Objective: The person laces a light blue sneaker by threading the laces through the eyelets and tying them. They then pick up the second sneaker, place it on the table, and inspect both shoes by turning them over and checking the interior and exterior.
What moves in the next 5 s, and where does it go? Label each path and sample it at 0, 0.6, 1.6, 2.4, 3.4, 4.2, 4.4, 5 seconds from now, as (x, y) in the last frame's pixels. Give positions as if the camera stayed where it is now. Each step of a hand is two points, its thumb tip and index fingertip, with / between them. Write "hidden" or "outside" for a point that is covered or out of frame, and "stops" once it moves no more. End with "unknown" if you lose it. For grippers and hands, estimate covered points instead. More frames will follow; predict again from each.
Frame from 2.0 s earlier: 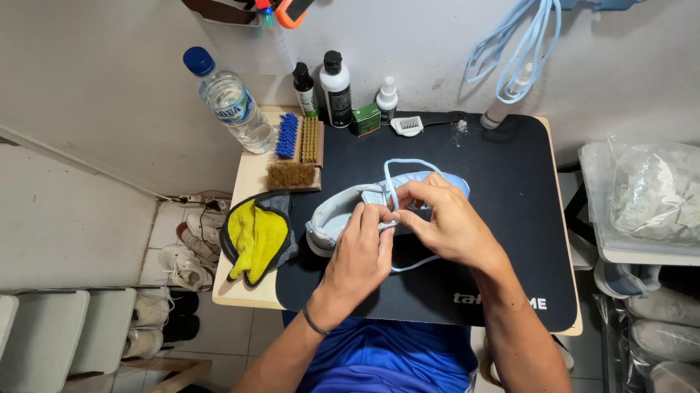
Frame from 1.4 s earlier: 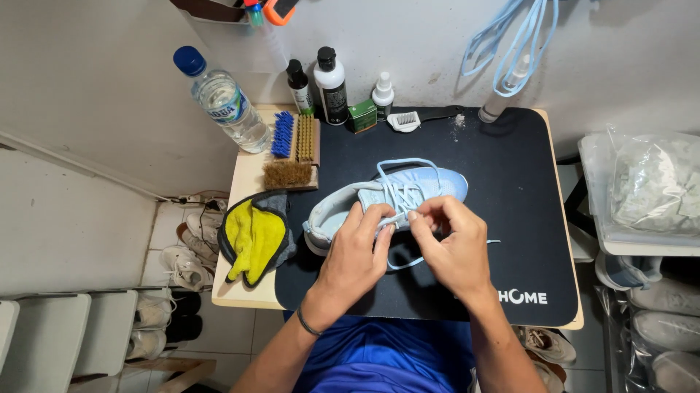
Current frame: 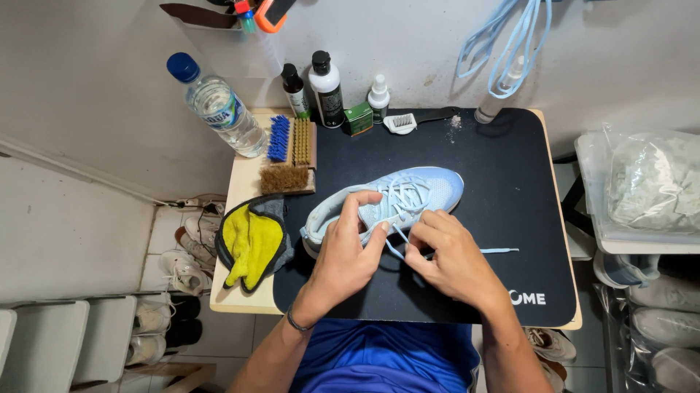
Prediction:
light blue sneaker: (383, 207) (383, 208) (384, 207) (385, 205) (395, 195) (394, 200) (393, 202) (387, 202)
light blue shoelace: (401, 213) (399, 212) (400, 215) (399, 211) (409, 192) (413, 201) stops
left hand: (380, 229)/(377, 199) (377, 227)/(378, 199) (377, 227)/(378, 204) (372, 217)/(377, 208) (392, 194)/(397, 192) (404, 201)/(393, 196) (402, 198)/(387, 197) (398, 206)/(389, 203)
right hand: (402, 245)/(419, 253) (396, 238)/(405, 242) (404, 248)/(419, 245) (399, 229)/(403, 250) (408, 211)/(409, 224) (416, 210)/(410, 228) (416, 214)/(416, 220) (410, 210)/(411, 215)

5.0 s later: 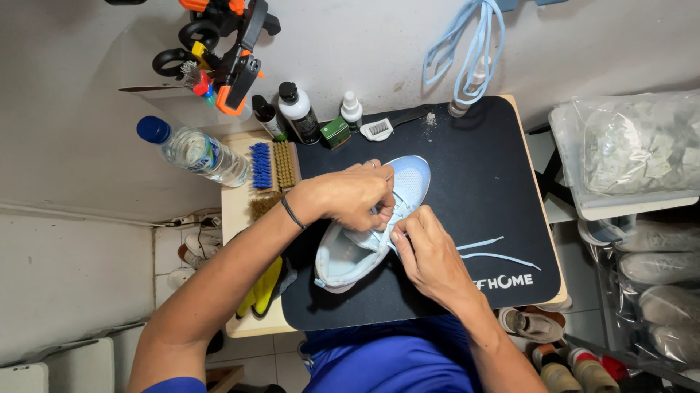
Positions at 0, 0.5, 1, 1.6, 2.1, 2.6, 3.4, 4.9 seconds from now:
light blue shoelace: (394, 222) (389, 217) (385, 217) (386, 216) (385, 217) (387, 219) (380, 228) (390, 228)
left hand: (384, 227)/(375, 226) (382, 193)/(377, 191) (361, 237)/(345, 207) (360, 237)/(345, 204) (361, 243)/(340, 202) (353, 240)/(342, 198) (361, 238)/(372, 219) (367, 227)/(371, 229)
right hand: (395, 233)/(397, 236) (400, 225)/(404, 242) (401, 232)/(411, 250) (398, 239)/(404, 244) (392, 228)/(395, 226) (401, 224)/(403, 238) (362, 188)/(370, 208) (406, 255)/(411, 255)

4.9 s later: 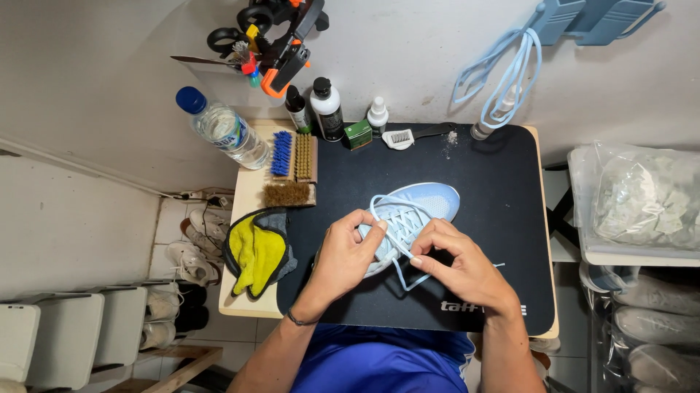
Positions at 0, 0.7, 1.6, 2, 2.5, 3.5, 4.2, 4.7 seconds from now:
light blue sneaker: (396, 227) (394, 225) (392, 225) (388, 230) (388, 230) (384, 234) (378, 232) (373, 232)
light blue shoelace: (399, 231) (399, 238) (399, 239) (393, 238) (390, 235) (391, 221) (375, 219) (371, 216)
left hand: (377, 226)/(380, 230) (376, 226)/(379, 229) (374, 223)/(380, 235) (376, 223)/(381, 238) (378, 226)/(385, 236) (370, 219)/(373, 211) (364, 211)/(372, 208) (361, 207)/(368, 210)
right hand: (410, 260)/(415, 262) (417, 270)/(423, 274) (439, 266)/(448, 270) (398, 212)/(394, 213) (367, 205)/(364, 211) (402, 218)/(402, 216) (383, 223)/(379, 223) (379, 222)/(386, 227)

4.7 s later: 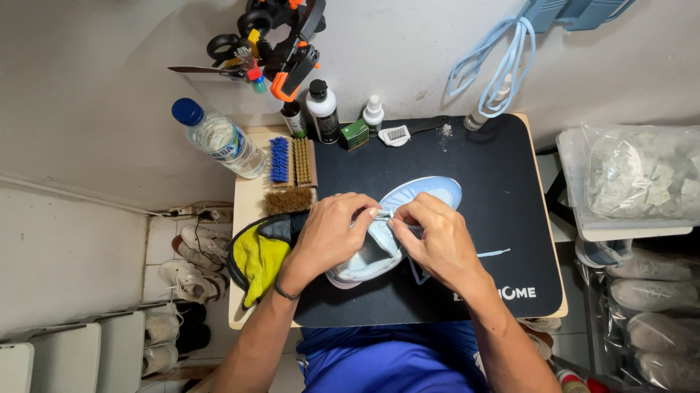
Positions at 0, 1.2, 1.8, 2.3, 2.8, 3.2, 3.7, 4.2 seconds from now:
left hand: (374, 208)/(380, 210) (377, 221)/(378, 214) (377, 218)/(382, 210) (371, 207)/(380, 210) (383, 208)/(379, 212) (374, 188)/(372, 198) (380, 206)/(378, 209) (384, 212)/(378, 209)
right hand: (392, 221)/(399, 225) (391, 222)/(395, 230) (384, 225)/(389, 232) (381, 221)/(385, 227) (382, 222)/(389, 226) stops

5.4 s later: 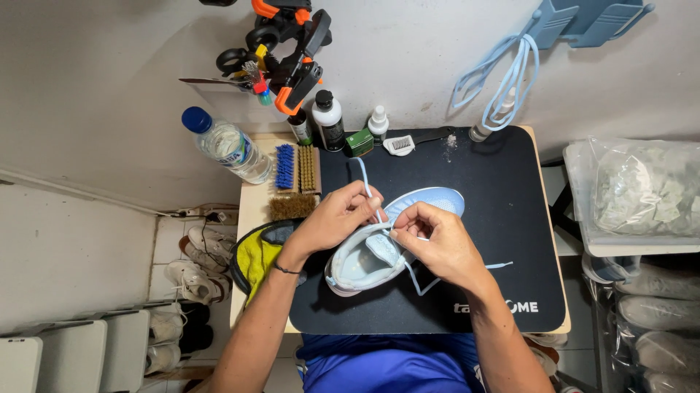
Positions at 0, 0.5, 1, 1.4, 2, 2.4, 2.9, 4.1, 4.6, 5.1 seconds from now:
light blue sneaker: (389, 240) (390, 241) (390, 241) (390, 241) (390, 241) (391, 242) (393, 242) (402, 243) (403, 246) (409, 238)
light blue shoelace: (383, 222) (386, 224) (388, 228) (387, 226) (386, 224) (387, 226) (388, 224) (399, 235) (400, 239) (417, 237)
left hand: (382, 201)/(379, 205) (384, 218)/(382, 218) (383, 220)/(378, 221) (385, 224)/(384, 221) (383, 217)/(376, 224) (383, 221)/(382, 223) (384, 215)/(377, 225) (384, 248)/(372, 233) (386, 247)/(377, 233) (403, 252)/(371, 212)
right hand: (396, 238)/(397, 230) (395, 238)/(395, 228) (394, 249)/(397, 237) (395, 243)/(396, 236) (389, 237)/(391, 242) (396, 232)/(392, 223) (396, 230)/(394, 230) (391, 213)/(389, 223) (400, 231)/(397, 228) (431, 210)/(419, 211)

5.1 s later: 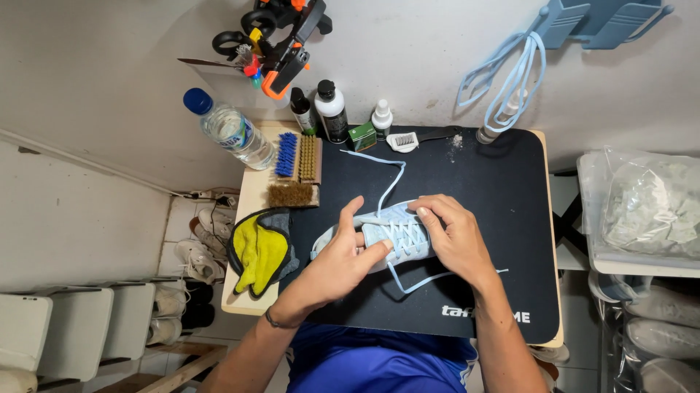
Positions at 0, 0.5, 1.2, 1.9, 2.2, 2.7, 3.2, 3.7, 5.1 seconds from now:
light blue sneaker: (394, 235) (400, 235) (393, 234) (377, 234) (378, 235) (378, 230) (378, 235) (384, 240) (398, 255)
light blue shoelace: (400, 235) (400, 235) (400, 235) (381, 226) (382, 224) (384, 223) (391, 226) (394, 233) (395, 248)
left hand: (383, 248)/(359, 206) (395, 217)/(371, 176) (371, 212)/(361, 175) (355, 202)/(343, 179) (359, 206)/(350, 182) (361, 207)/(358, 181) (359, 205)/(362, 181) (369, 208)/(375, 191) (384, 187)/(395, 174)
right hand: (419, 209)/(408, 209) (430, 205)/(411, 208) (423, 211)/(422, 199) (372, 211)/(371, 211) (374, 217)/(373, 213) (374, 206)/(381, 209) (378, 244)/(381, 211) (386, 205)/(382, 212) (413, 159)/(418, 164)

